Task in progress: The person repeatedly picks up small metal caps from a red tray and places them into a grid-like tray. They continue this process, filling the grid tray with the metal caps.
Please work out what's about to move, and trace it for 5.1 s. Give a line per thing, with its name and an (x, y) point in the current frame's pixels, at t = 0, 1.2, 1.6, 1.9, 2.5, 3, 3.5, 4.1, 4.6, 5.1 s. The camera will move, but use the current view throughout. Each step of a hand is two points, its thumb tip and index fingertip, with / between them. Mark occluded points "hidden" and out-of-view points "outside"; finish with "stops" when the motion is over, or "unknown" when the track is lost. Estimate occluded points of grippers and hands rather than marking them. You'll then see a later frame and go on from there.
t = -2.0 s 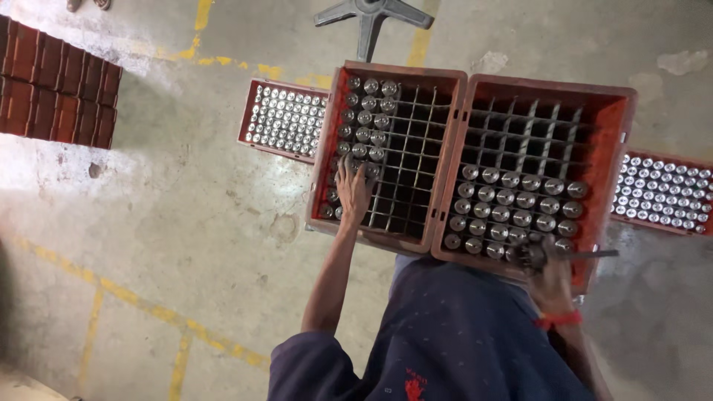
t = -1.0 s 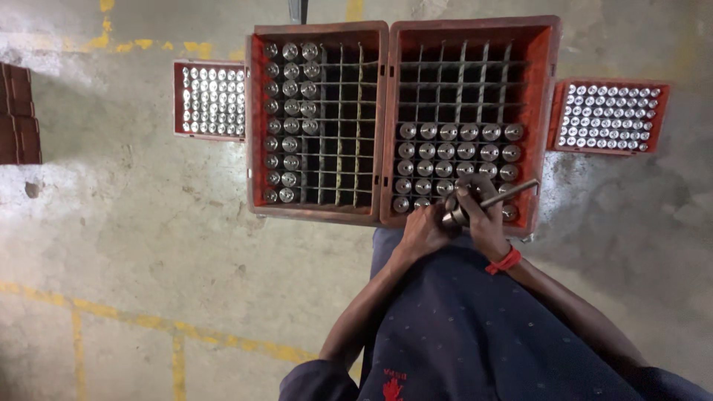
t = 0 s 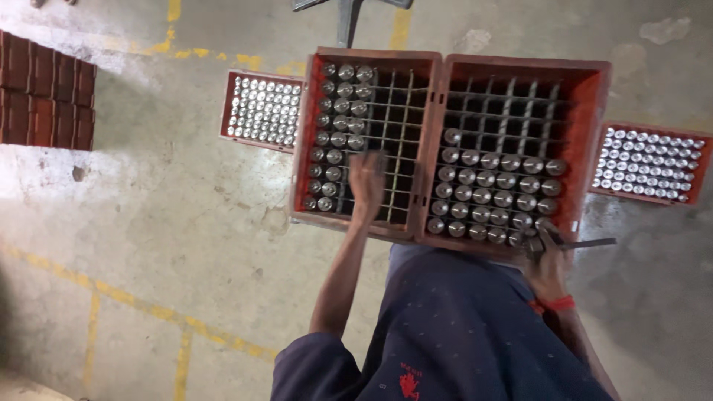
metal gauge tool with long handle: (560, 246) (508, 232) (555, 230) (557, 240) (527, 251) (508, 239) (508, 242) (562, 239) (547, 261) (520, 257)
shiny metal cylindrical cap: (355, 143) (462, 253) (468, 235) (452, 157) (458, 154) stops
shiny metal cylindrical cap: (356, 126) (356, 126) (356, 126) (356, 126) (340, 141) (393, 199) (469, 262) (475, 160) stops
shiny metal cylindrical cap: (359, 108) (359, 108) (359, 108) (359, 108) (359, 108) (359, 108) (359, 108) (359, 108) (359, 108) (356, 163)
left hand: (378, 161)/(380, 152) (465, 265)/(461, 246) (474, 244)/(465, 221) (450, 163)/(462, 146) (354, 141)/(344, 128) (420, 203)/(414, 200) (475, 276)/(467, 259) (461, 173)/(483, 150) (348, 135)/(335, 116) (368, 163)/(354, 144)
right hand: (523, 245)/(533, 225) (472, 222)/(473, 215) (530, 219)/(531, 211) (539, 224)/(541, 218) (493, 249)/(499, 234) (476, 248)/(477, 226) (473, 233)/(471, 227) (545, 222)/(547, 215) (525, 245)/(525, 238) (490, 254)/(489, 241)

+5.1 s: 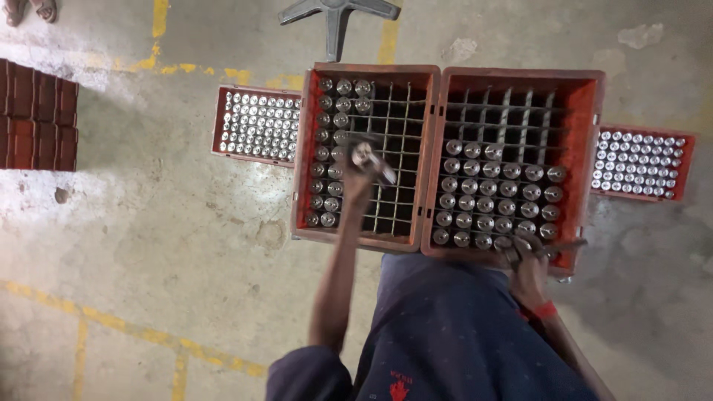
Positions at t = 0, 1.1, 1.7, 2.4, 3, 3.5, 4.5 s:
metal gauge tool with long handle: (539, 252) (604, 223) (573, 264) (537, 230) (535, 219) (624, 224) (555, 266)
shiny metal cylindrical cap: (372, 163) (511, 156) (517, 148) stops
shiny metal cylindrical cap: (362, 105) (362, 105) (362, 105) (415, 183) (501, 245) (534, 150) (540, 147)
left hand: (383, 162)/(368, 143) (513, 174)/(524, 141) (366, 119)/(353, 99) (434, 188)/(429, 187) (507, 264)/(497, 241) (534, 173)/(536, 150) (378, 105)/(359, 91)
right hand: (508, 250)/(507, 236) (584, 205)/(588, 200) (547, 250)/(547, 242) (500, 232)/(497, 216) (508, 218)/(506, 210) (608, 203)/(611, 195) (524, 256)/(527, 245)

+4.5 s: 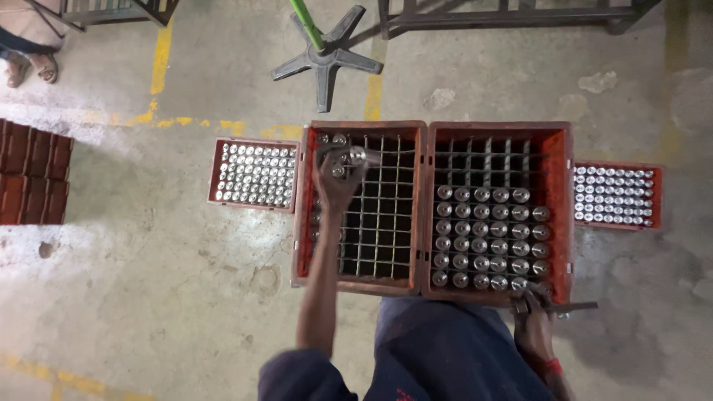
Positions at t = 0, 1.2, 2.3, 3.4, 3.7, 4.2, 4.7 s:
metal gauge tool with long handle: (548, 309) (608, 261) (536, 278) (582, 264) (574, 272) (547, 267) (607, 266)
shiny metal cylindrical cap: (361, 157) (523, 206) (540, 197) stops
shiny metal cylindrical cap: (327, 270) (327, 270) (326, 271) (490, 283) (472, 268) (504, 278) (449, 187)
left hand: (369, 163)/(351, 151) (524, 218)/(525, 191) (324, 277)/(309, 269) (501, 304)/(486, 283) (491, 281)/(471, 261) (505, 285)/(496, 265) (445, 197)/(440, 181)
right hand: (518, 300)/(519, 288) (589, 242)/(590, 235) (509, 290)/(506, 269) (542, 262)/(543, 247) (547, 260)/(544, 251) (514, 255)/(515, 248) (584, 246)/(586, 238)

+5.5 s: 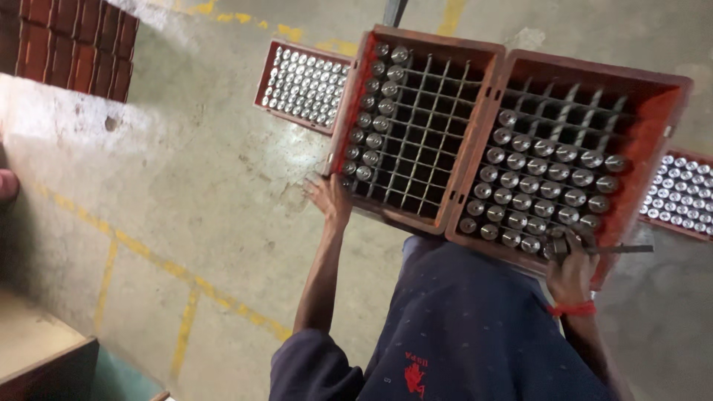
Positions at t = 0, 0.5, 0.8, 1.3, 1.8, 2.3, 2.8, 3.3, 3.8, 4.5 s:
metal gauge tool with long handle: (593, 250) (581, 255) (561, 227) (568, 239) (636, 249) (602, 264) (571, 249) (563, 222) (643, 238) (608, 261)
shiny metal cylindrical cap: (345, 183) (337, 181) (462, 192) (522, 252) (523, 127) (532, 123) stops
shiny metal cylindrical cap: (363, 173) (363, 173) (363, 173) (363, 173) (363, 173) (366, 175) (370, 178) (505, 234) (519, 179) (555, 128)
left hand: (342, 185)/(332, 171) (336, 186)/(323, 169) (463, 194)/(456, 178) (527, 269)/(523, 250) (520, 135)/(531, 112) (377, 176)/(375, 158) (384, 184)/(368, 165) (504, 243)/(502, 224) (529, 193)/(521, 161) (413, 177)/(410, 167)
right hand: (555, 253)/(560, 232) (538, 249)/(554, 235) (534, 217)/(534, 212) (537, 226)/(537, 217) (620, 226)/(625, 220) (578, 242)/(581, 235) (547, 233)/(547, 226) (529, 214)/(532, 206) (610, 217)/(615, 208) (634, 250)/(615, 245)

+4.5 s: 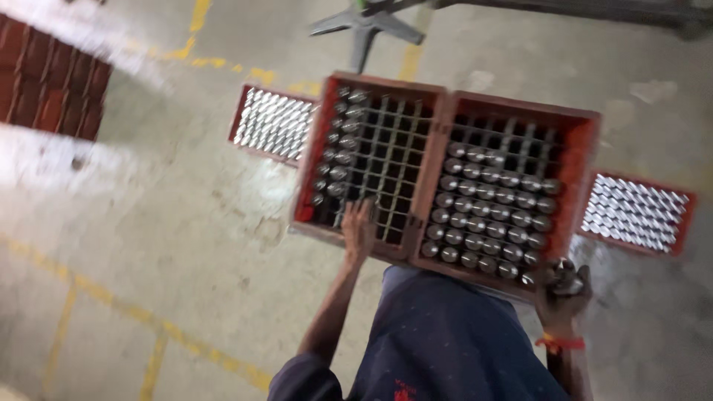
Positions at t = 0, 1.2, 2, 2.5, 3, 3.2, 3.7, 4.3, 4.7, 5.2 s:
metal gauge tool with long handle: (559, 278) (514, 245) (577, 277) (557, 282) (522, 267) (497, 256) (519, 258) (569, 278) (564, 282) (526, 268)
shiny metal cylindrical cap: (317, 199) (465, 262) (508, 163) (516, 162) stops
shiny metal cylindrical cap: (335, 188) (335, 188) (335, 188) (335, 188) (334, 199) (389, 208) (480, 273) (538, 163) stops
left hand: (377, 208)/(373, 198) (465, 272)/(463, 249) (505, 170)/(521, 149) (358, 200)/(359, 184) (347, 203)/(334, 190) (399, 221)/(396, 208) (482, 289)/(479, 271) (524, 172)/(538, 157) (354, 189)/(344, 176) (331, 196)/(318, 183)
right hand: (579, 266)/(563, 263) (485, 235)/(484, 230) (563, 257)/(563, 248) (521, 274)/(530, 257) (501, 251)/(500, 245) (476, 257)/(480, 237) (492, 250)/(493, 240) (557, 260)/(559, 252) (566, 257)/(550, 259) (507, 251)/(502, 248)

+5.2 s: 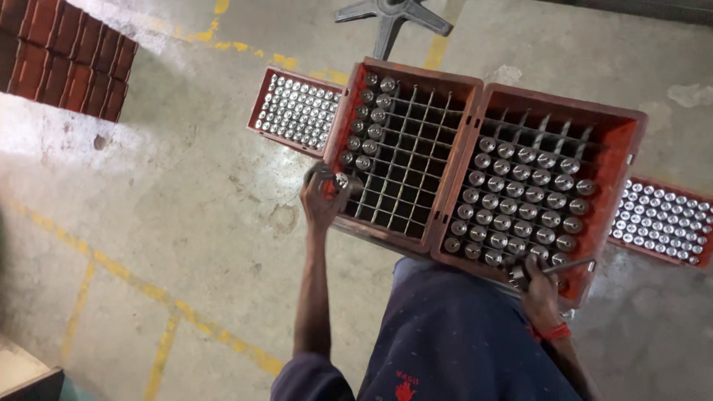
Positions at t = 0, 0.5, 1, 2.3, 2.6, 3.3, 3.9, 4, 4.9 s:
metal gauge tool with long handle: (546, 271) (544, 245) (618, 270) (544, 267) (526, 243) (612, 257) (565, 276) (568, 276) (538, 232)
shiny metal cylindrical cap: (346, 183) (491, 257) (519, 236) (592, 169) stops
shiny metal cylindrical cap: (363, 163) (363, 163) (363, 163) (366, 176) (453, 223) (488, 178) (493, 127) stops
shiny metal cylindrical cap: (346, 157) (346, 157) (346, 157) (346, 157) (346, 157) (346, 157) (346, 157) (346, 157) (488, 246)
left hand: (352, 187)/(339, 172) (489, 266)/(487, 248) (531, 249)/(528, 225) (378, 180)/(366, 168) (461, 233)/(451, 214) (491, 191)/(487, 160) (388, 163)/(383, 152) (358, 165)/(347, 149) (486, 255)/(484, 241)
right hand: (527, 253)/(523, 250) (517, 231)/(513, 230) (589, 254)/(595, 239) (527, 249)/(521, 248) (508, 229)/(507, 225) (589, 233)/(593, 228) (586, 259)/(569, 253) (568, 251)/(555, 249) (512, 222)/(510, 217)

